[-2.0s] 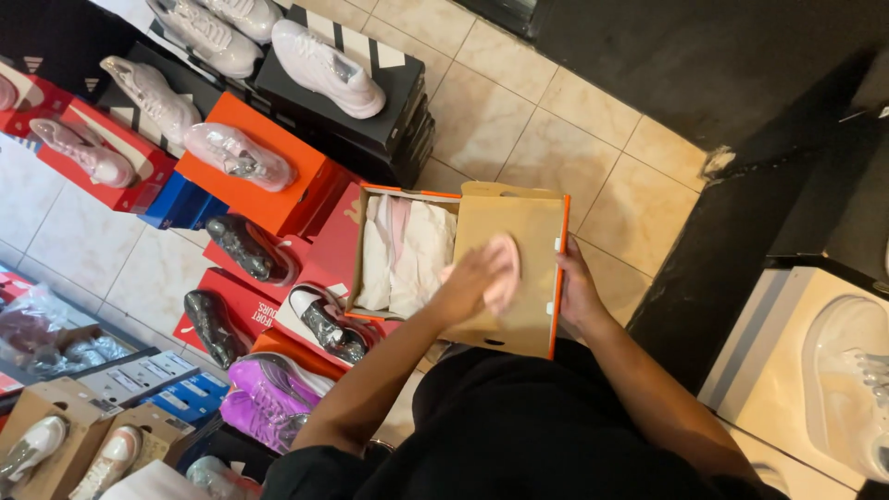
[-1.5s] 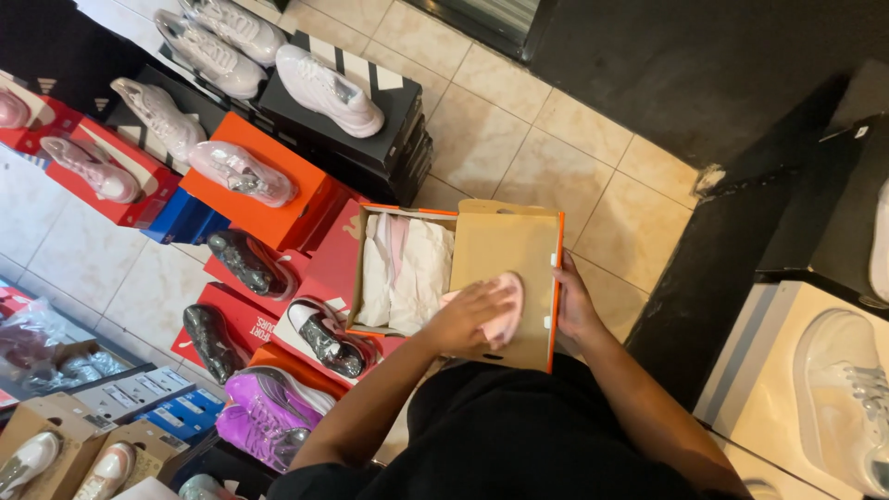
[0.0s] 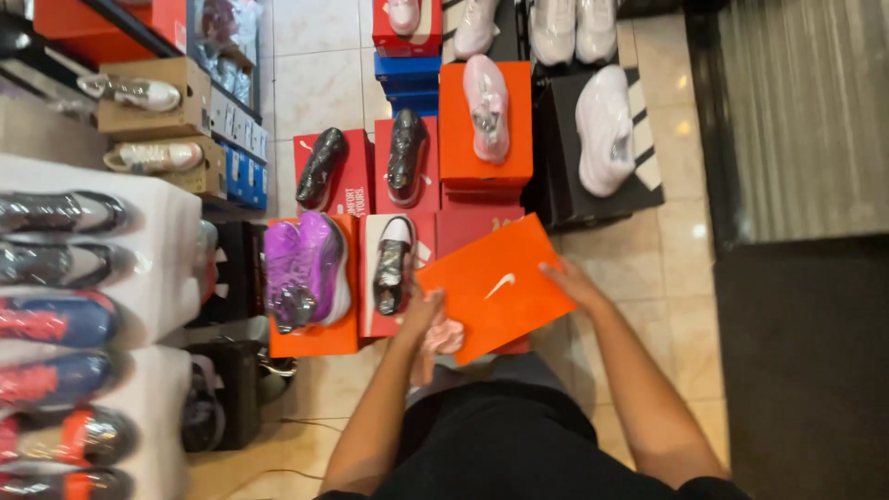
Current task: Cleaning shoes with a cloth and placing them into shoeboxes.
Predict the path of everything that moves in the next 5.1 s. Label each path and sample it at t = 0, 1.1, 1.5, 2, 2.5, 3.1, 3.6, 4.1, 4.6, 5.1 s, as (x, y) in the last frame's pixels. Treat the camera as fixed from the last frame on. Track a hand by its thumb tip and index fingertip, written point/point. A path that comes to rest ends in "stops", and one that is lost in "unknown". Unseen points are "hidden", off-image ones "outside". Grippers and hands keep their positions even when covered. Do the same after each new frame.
pink cloth: (440, 337) (425, 486) (402, 471) (388, 442) (394, 471) (393, 475) (381, 472) outside (337, 465) (350, 435)
orange Nike shoebox: (495, 287) (358, 441) (346, 440) (346, 423) (346, 449) (345, 463) (337, 464) (331, 460) (324, 465) (318, 453)
left hand: (449, 288)/(424, 280) outside/(370, 486) (355, 493)/(377, 487) (359, 457)/(375, 454) (361, 481)/(372, 481) (366, 492)/(378, 489) (354, 491)/(366, 488) outside (326, 442)/(314, 453) (341, 420)/(327, 434)
right hand: (532, 264)/(543, 258) (360, 418)/(362, 387) (341, 426)/(345, 402) (346, 404)/(345, 390) (341, 432)/(343, 418) (334, 448)/(338, 433) (329, 446)/(334, 430) (325, 403)/(321, 393) (334, 360)/(318, 343) (334, 359)/(316, 346)

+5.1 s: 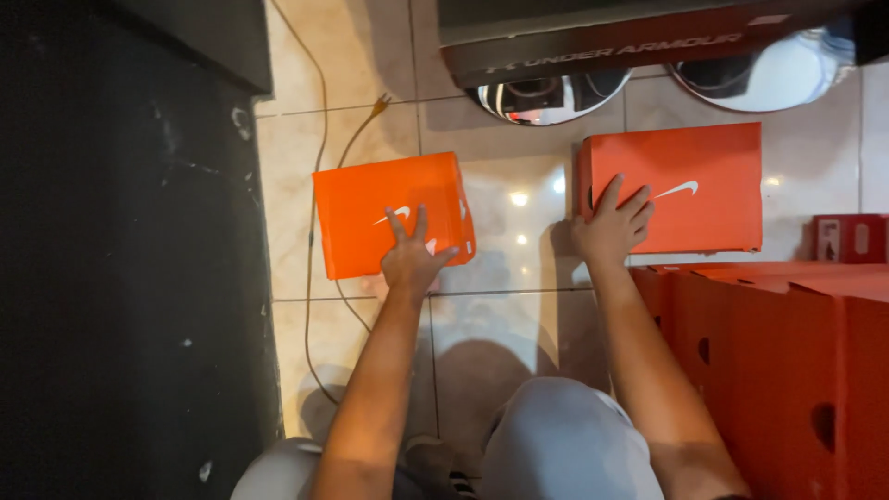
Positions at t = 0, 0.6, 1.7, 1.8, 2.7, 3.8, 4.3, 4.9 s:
pink cloth: (424, 271) (512, 295) (344, 375) (326, 375) (408, 344) (479, 257) (445, 263) (432, 264)
orange Nike shoebox: (393, 217) (325, 211) stops
orange Nike shoebox: (672, 190) (611, 192) (507, 268) (494, 284) (457, 322) (467, 320) stops
left hand: (456, 250)/(422, 208) (551, 232)/(513, 215) (408, 323)/(409, 295) (396, 333)/(398, 309) (429, 313)/(427, 327) (422, 320)/(404, 287) (423, 320)/(408, 292) (414, 321)/(406, 299)
right hand: (580, 221)/(619, 179) (640, 188)/(696, 184) (553, 299)/(584, 292) (537, 321)/(568, 313) (491, 342)/(512, 320) (481, 272)/(494, 248) (445, 265)/(451, 266) (435, 271)/(437, 261)

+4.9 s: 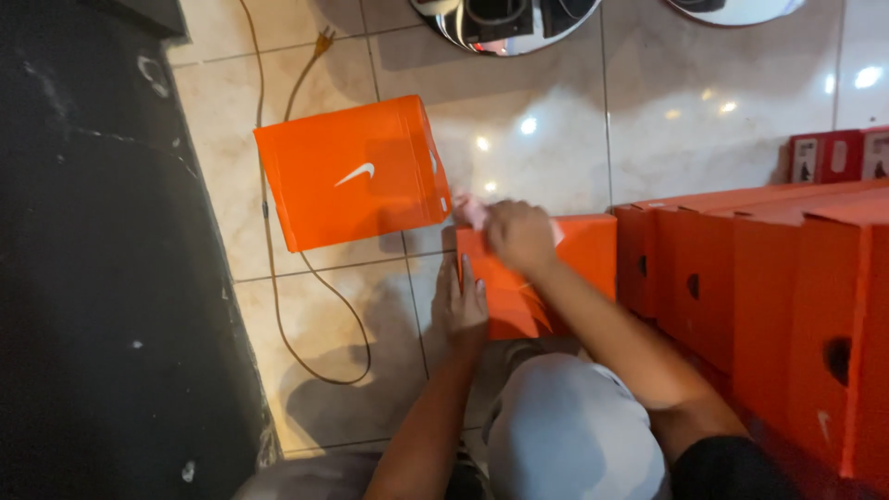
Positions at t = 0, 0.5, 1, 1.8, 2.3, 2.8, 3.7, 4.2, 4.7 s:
pink cloth: (486, 215) (554, 236) (518, 240) (550, 207) (584, 227) (592, 302) (492, 381) (441, 317) (448, 293)
orange Nike shoebox: (538, 276) (540, 279) (540, 271) (523, 263) (523, 266) (532, 261) (544, 286) (530, 309) (523, 296)
left hand: (481, 282)/(468, 258) (484, 283)/(472, 257) (473, 271)/(465, 244) (464, 266)/(448, 243) (462, 265)/(451, 242) (466, 263)/(455, 241) (475, 279)/(464, 254) (419, 318)/(412, 297) (434, 269)/(438, 244)
right hand: (492, 222)/(490, 211) (540, 257)/(551, 237) (505, 275)/(507, 268) (554, 188)/(565, 200) (563, 262)/(584, 235) (598, 296)/(597, 299) (490, 370)/(489, 363) (566, 295)/(588, 272) (545, 296)/(595, 252)

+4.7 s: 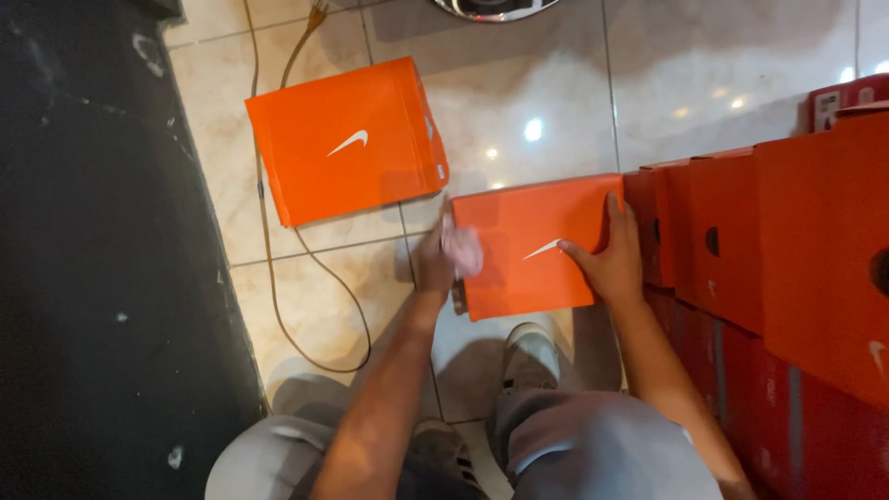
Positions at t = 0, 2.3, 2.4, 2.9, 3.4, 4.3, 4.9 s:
pink cloth: (461, 247) (530, 409) (515, 377) (620, 412) (641, 383) (488, 363) (505, 348)
orange Nike shoebox: (539, 247) (572, 300) (570, 298) (568, 304) (544, 288) (611, 277) (627, 281)
left hand: (445, 223)/(449, 198) (516, 439)/(530, 431) (501, 403)/(509, 402) (603, 443)/(631, 414) (640, 397)/(649, 400) (491, 331)/(499, 282) (532, 308)/(492, 289)
right hand: (561, 245)/(612, 195) (631, 413)/(645, 360) (628, 414)/(641, 360) (634, 415)/(642, 361) (628, 399)/(623, 379) (687, 338)/(698, 310) (681, 294)/(707, 276)

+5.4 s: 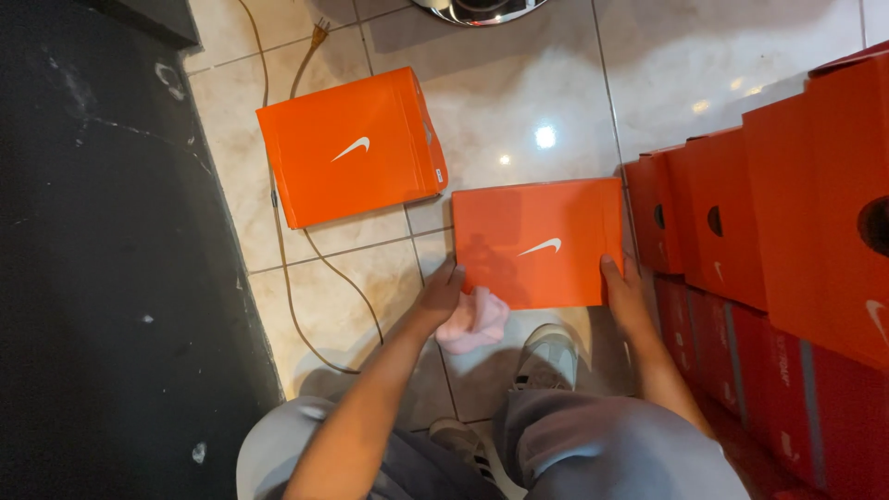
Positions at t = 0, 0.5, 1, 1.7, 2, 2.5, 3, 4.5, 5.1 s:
pink cloth: (474, 319) (400, 277) (220, 264) (195, 255) (204, 265) (221, 267) (443, 317) hidden hidden
orange Nike shoebox: (538, 246) (510, 190) (290, 164) (285, 169) (291, 178) (289, 173) (353, 123) stops
left hand: (470, 260)/(468, 253) (388, 225)/(398, 226) (192, 217)/(209, 218) (202, 200)/(227, 218) (205, 205)/(227, 228) (182, 228)/(192, 233) (427, 325)/(416, 292) unknown
right hand: (599, 249)/(617, 248) (558, 225)/(577, 194) (316, 183)/(344, 144) (313, 179)/(348, 149) (320, 184)/(355, 158) (339, 185)/(383, 159) (444, 309)/(454, 259) unknown

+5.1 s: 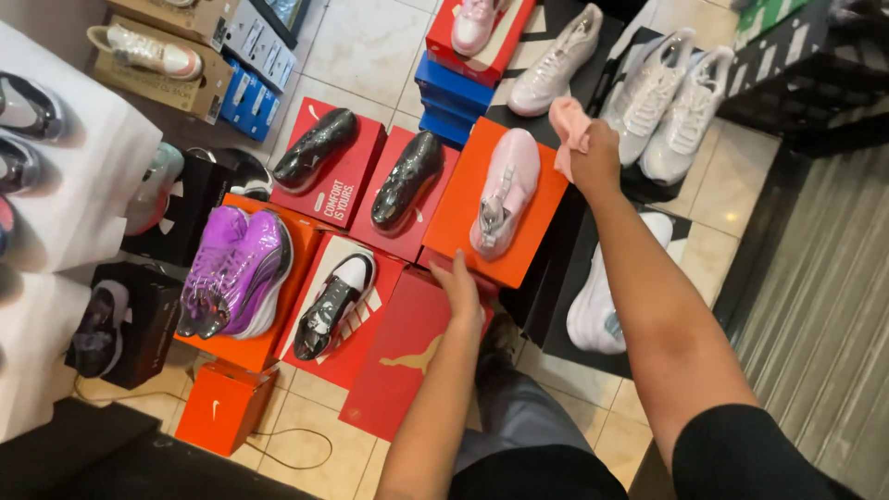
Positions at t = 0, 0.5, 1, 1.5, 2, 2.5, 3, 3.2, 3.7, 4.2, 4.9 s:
pink cloth: (568, 132) (563, 163) (524, 189) (300, 341) (234, 415) (247, 417) (245, 411) (249, 407) (251, 406) (240, 405) (340, 281)
orange Nike shoebox: (497, 203) (494, 206) (441, 240) (268, 385) (232, 453) (249, 445) (246, 436) (249, 435) (253, 432) (253, 409) (253, 409)
pink plastic-wrapped sneaker: (506, 192) (501, 198) (450, 233) (268, 380) (227, 458) (248, 446) (244, 437) (249, 434) (253, 432) (248, 414) (248, 414)
left hand: (457, 253)/(432, 261) (454, 239)/(452, 252) (376, 301)/(378, 295) (188, 487)/(220, 464) outside outside/(201, 499) (176, 488)/(199, 472) (183, 481)/(203, 469) (183, 488)/(199, 477) (164, 466)/(177, 456) (276, 264)/(270, 258)
right hand: (572, 142)/(579, 135) (544, 174)/(558, 162) (501, 210)/(515, 191) (289, 364)/(307, 341) (226, 443)/(244, 411) (244, 436)/(254, 421) (240, 426)/(245, 414) (244, 425)/(251, 410) (247, 419)/(255, 405) (226, 419)/(249, 390) (331, 279)/(350, 271)

